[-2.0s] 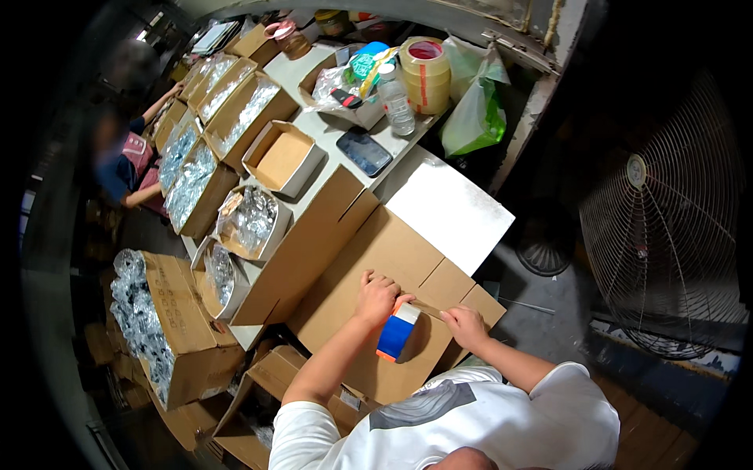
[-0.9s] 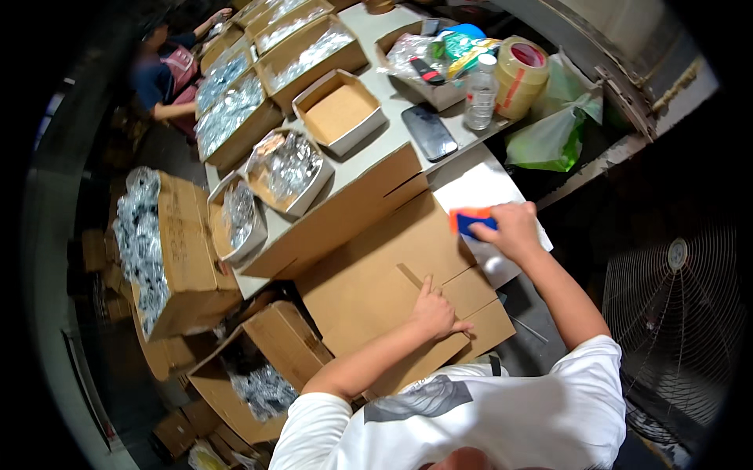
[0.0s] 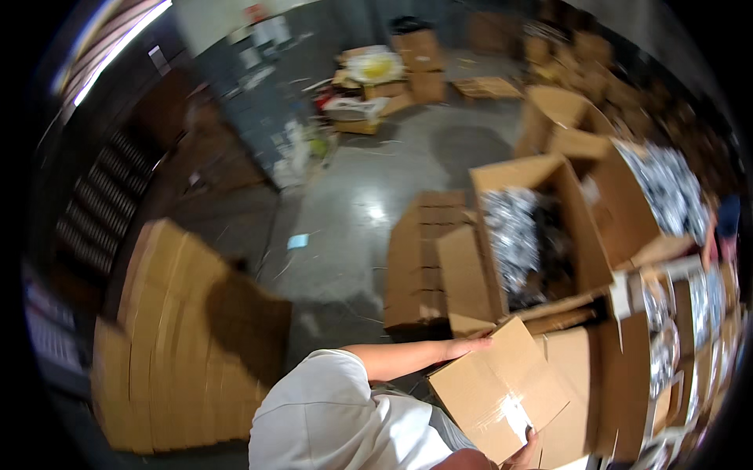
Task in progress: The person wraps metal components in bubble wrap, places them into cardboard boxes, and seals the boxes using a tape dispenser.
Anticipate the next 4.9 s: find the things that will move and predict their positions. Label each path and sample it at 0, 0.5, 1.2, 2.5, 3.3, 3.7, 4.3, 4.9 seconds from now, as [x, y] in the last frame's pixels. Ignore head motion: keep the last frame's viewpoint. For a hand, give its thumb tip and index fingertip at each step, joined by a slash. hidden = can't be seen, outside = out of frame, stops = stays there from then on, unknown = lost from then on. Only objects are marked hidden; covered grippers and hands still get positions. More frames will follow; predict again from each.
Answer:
taped brown cardboard box: [499, 390] [210, 272] hidden hidden hidden hidden hidden hidden
bubble-wrapped metal component: hidden hidden hidden [532, 253] [626, 302] [582, 387] [592, 383] [592, 383]
left hand: [493, 340]/[494, 332] [196, 356]/[207, 347] [236, 372]/[242, 371] [518, 274]/[539, 263] [589, 343]/[597, 330] [563, 269]/[565, 258] [533, 270]/[541, 269] [557, 284]/[559, 279]
right hand: [535, 430]/[522, 418] [243, 265]/[239, 265] [237, 340]/[243, 336] [540, 393]/[543, 392] [601, 355]/[595, 345] [577, 420]/[575, 402] [540, 418]/[532, 429] [533, 396]/[530, 399]

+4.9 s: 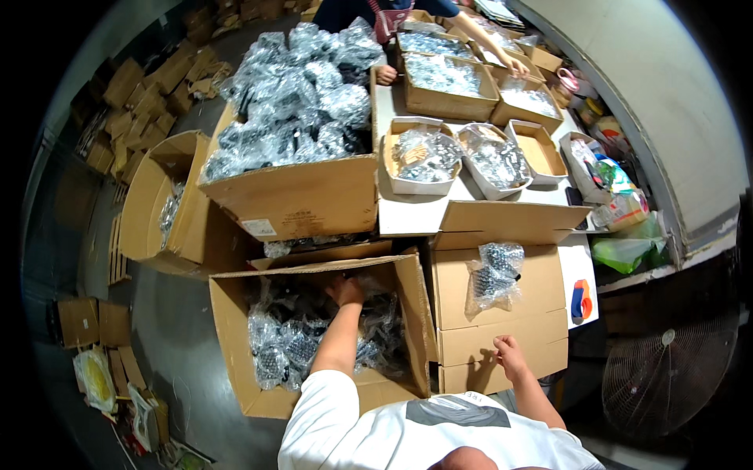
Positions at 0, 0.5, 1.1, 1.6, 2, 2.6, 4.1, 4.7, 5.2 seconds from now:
bubble-wrapped metal component: [347, 286] [433, 354] [504, 296] [490, 303] [516, 290] [495, 304] [488, 297] [494, 295] [494, 295]
white cardboard tray: [494, 161] [494, 161] [494, 161] [494, 161] [500, 161] [481, 156] [526, 281] [575, 277] [581, 179]
bunch of bagged hardware: [495, 157] [495, 157] [495, 157] [495, 157] [495, 157] [486, 150] hidden [522, 292] [523, 292]
left hand: [358, 285]/[351, 277] [427, 343]/[430, 337] [494, 318]/[510, 285] [479, 301]/[479, 307] [506, 299]/[505, 281] [501, 332]/[512, 311] [490, 275]/[474, 252] [539, 261]/[538, 241] [542, 245]/[543, 237]
right hand: [494, 340]/[495, 340] [457, 361]/[459, 339] [514, 260]/[504, 251] [549, 252]/[550, 246] [517, 171]/[510, 177] [498, 172]/[501, 174] [525, 322]/[547, 310] [570, 316]/[588, 313] [597, 228]/[605, 220]

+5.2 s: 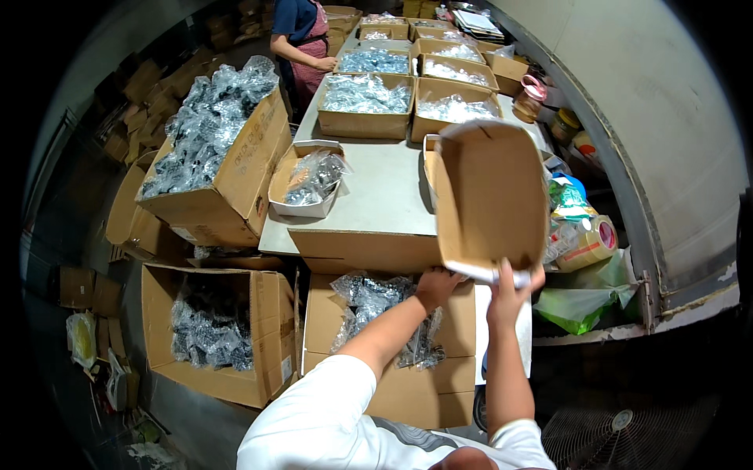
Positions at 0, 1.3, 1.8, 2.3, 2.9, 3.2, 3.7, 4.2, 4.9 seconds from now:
blue and orange tape dispenser: [505, 354] [505, 354] [505, 354] [505, 331] [407, 338] [408, 370] [404, 352] [407, 349] [406, 361]
foldable brown cardboard box: [394, 352] [384, 342] [397, 318] [395, 318] [396, 321] [396, 327] [394, 327] [395, 323] [396, 317]
white cardboard tray: [491, 200] [391, 188] stops
left hand: [454, 281]/[458, 271] [366, 381]/[361, 378] [381, 325]/[385, 303] [385, 322]/[387, 309] [406, 303]/[407, 312] [403, 274]/[397, 273] [394, 269]/[394, 266] [386, 376]/[387, 328] unknown
right hand: [499, 266]/[528, 257] [403, 273]/[409, 253] [437, 343]/[447, 328] [480, 350]/[499, 345] [393, 361]/[415, 353] [394, 390]/[417, 379] [394, 377]/[413, 361] [403, 365]/[419, 342] [398, 382]/[412, 361]

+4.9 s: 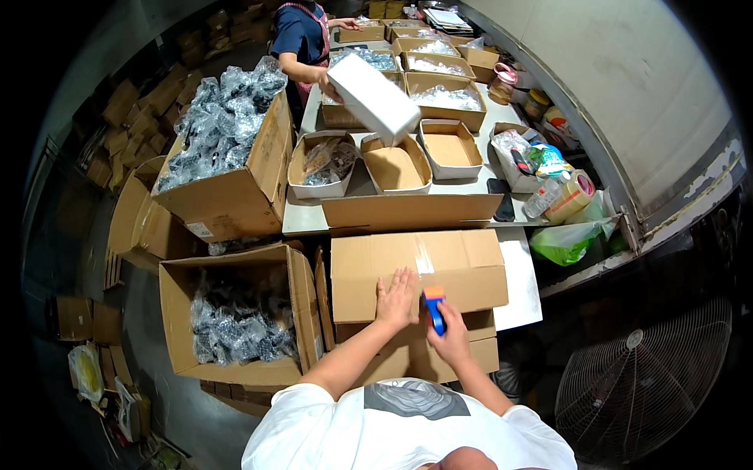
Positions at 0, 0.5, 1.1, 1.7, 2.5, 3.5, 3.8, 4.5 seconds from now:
blue and orange tape dispenser: [435, 310] [464, 333] [449, 282] [449, 282] [447, 313] [384, 304] [423, 302] [462, 302]
foldable brown cardboard box: [415, 278] [415, 275] [403, 276] [414, 307] [425, 300] [422, 301] [428, 303] [432, 304]
right hand: [433, 330]/[441, 308] [459, 324]/[461, 317] [374, 246]/[371, 229] [366, 277]/[361, 272] [429, 333]/[427, 310] [404, 313]/[385, 293] [445, 310]/[419, 295] [480, 314]/[459, 297]

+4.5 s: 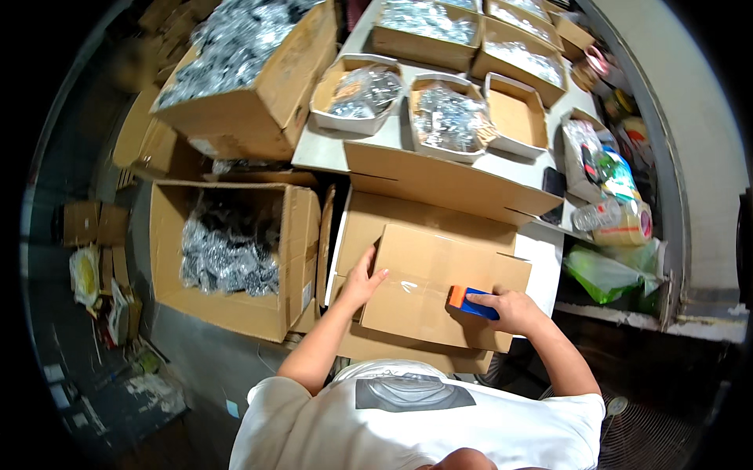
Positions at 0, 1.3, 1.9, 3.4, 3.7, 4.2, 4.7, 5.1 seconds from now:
blue and orange tape dispenser: [474, 302] [463, 307] [463, 307] [523, 292] [527, 306] stops
foldable brown cardboard box: [441, 288] [422, 303] [432, 311] [400, 303] [400, 306] [283, 444] outside outside
left hand: [384, 266]/[373, 248] [465, 276]/[481, 273] [472, 302]/[475, 283] [389, 294]/[368, 266] [346, 298]/[360, 287] outside/[252, 463] outside outside
right hand: [487, 324]/[472, 296] [470, 326]/[484, 330] [471, 316]/[471, 320] [504, 309]/[521, 297] [462, 291]/[447, 290] [303, 401]/[298, 394] outside outside

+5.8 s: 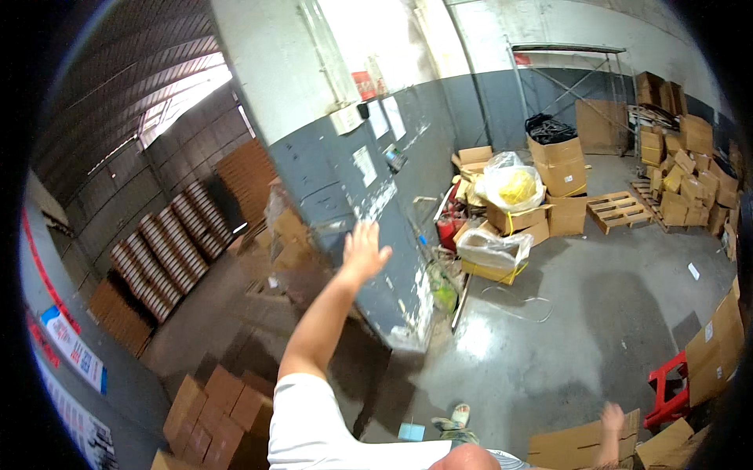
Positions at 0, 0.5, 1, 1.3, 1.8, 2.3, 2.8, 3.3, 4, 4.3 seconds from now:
left hand: [383, 253]/[368, 227] [363, 134]/[350, 121] [449, 268]/[448, 257] [491, 464]/[501, 461] unknown
right hand: [532, 375]/[528, 377] [555, 446]/[553, 449] outside outside outside unknown

